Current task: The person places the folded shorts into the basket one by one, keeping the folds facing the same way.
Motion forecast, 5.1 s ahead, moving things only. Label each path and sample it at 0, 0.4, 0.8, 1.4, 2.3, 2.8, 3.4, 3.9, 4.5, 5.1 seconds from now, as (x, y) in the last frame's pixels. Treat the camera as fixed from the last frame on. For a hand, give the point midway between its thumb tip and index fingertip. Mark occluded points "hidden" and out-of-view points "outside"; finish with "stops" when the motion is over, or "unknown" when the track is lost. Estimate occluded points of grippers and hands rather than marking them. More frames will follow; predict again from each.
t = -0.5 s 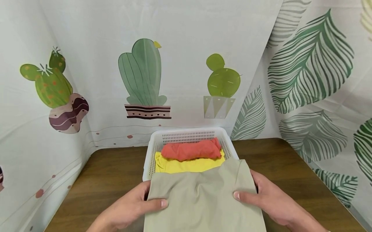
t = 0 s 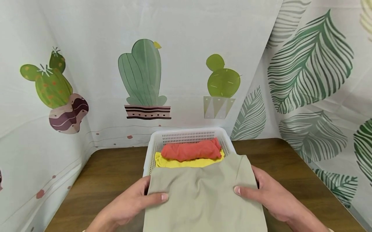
folded khaki shorts: (203, 198) (204, 196) (203, 192) (203, 187) (201, 177) (201, 172) (199, 166) (199, 161) (198, 156) (196, 151)
left hand: (170, 193) (170, 187) (171, 182) (171, 179) (170, 169) (171, 166) (170, 160) (171, 156) (170, 152) (170, 149)
right hand: (235, 182) (235, 179) (235, 174) (234, 167) (230, 158) (230, 154) (229, 151) (228, 148) (225, 144) (223, 141)

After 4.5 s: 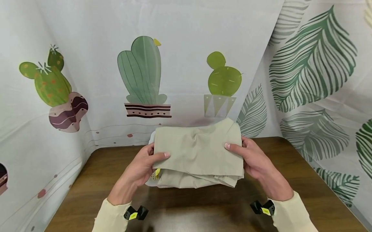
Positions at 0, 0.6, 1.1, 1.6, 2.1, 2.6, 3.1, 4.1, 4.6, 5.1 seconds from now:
right hand: (226, 143) (223, 140) (222, 137) (221, 138) (219, 142) (219, 144) (217, 147) (216, 149) stops

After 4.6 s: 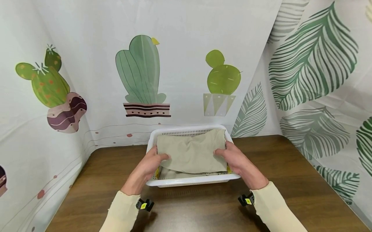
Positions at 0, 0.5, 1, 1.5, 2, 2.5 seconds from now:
left hand: (172, 153) (173, 153) (172, 154) (170, 152) (170, 154) (164, 157)
right hand: (215, 148) (215, 149) (217, 149) (218, 150) (221, 149) (226, 149)

